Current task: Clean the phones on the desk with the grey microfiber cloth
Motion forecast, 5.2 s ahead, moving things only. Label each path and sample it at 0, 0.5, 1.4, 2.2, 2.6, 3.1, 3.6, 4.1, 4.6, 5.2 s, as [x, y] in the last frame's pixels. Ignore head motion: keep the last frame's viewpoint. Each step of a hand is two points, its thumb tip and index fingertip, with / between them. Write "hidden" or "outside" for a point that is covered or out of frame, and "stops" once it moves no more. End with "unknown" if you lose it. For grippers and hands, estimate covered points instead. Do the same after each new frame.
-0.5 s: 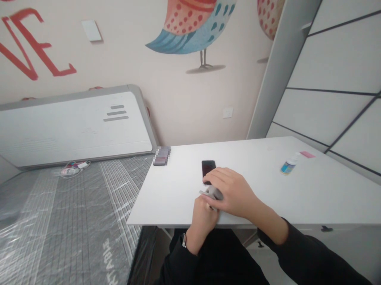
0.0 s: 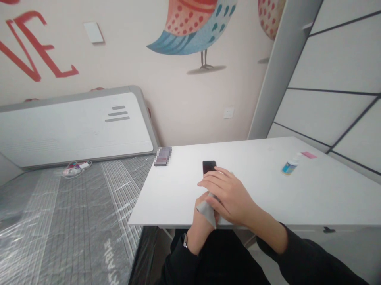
grey microfiber cloth: [207, 209] [212, 208] [237, 183] [215, 195] [212, 194] [218, 199] [213, 198] [211, 206] [215, 210] [217, 207]
white-backed smartphone: hidden hidden [225, 215] [220, 195] [217, 194] [227, 198] [220, 201] [218, 205] [226, 207] [214, 209]
left hand: [219, 201]/[221, 198] [221, 207]/[223, 207] [231, 226]/[228, 200] [195, 192]/[204, 186] [202, 194]/[205, 187] [209, 199]/[214, 194] [194, 193]/[204, 185] [188, 190]/[210, 186] [191, 189]/[208, 192] [188, 188]/[211, 187]
right hand: [206, 193]/[200, 185] [215, 194]/[203, 184] [249, 169]/[242, 182] [200, 215]/[194, 190] [200, 220]/[199, 190] [208, 214]/[199, 196] [207, 204]/[202, 180] [207, 213]/[198, 187] [200, 230]/[193, 197] [213, 229]/[204, 195]

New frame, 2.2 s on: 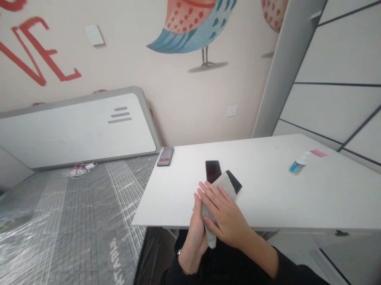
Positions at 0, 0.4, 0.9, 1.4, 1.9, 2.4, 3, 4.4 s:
grey microfiber cloth: [218, 196] [215, 196] [221, 200] [216, 200] [214, 208] [219, 213] [221, 209] [234, 189]
white-backed smartphone: [224, 196] [220, 195] [231, 200] [223, 203] [221, 207] [230, 209] [217, 211] [223, 205]
left hand: [198, 193]/[207, 187] [205, 195]/[208, 188] [212, 201]/[217, 195] [197, 194]/[207, 187] [191, 191]/[213, 187] [193, 190]/[211, 193] [191, 189]/[214, 189] [212, 196]/[207, 182]
right hand: [203, 217]/[196, 191] [203, 222]/[202, 191] [211, 217]/[202, 197] [210, 206]/[205, 181] [210, 215]/[201, 189] [204, 233]/[195, 199] [217, 232]/[207, 196] [226, 183]/[224, 186]

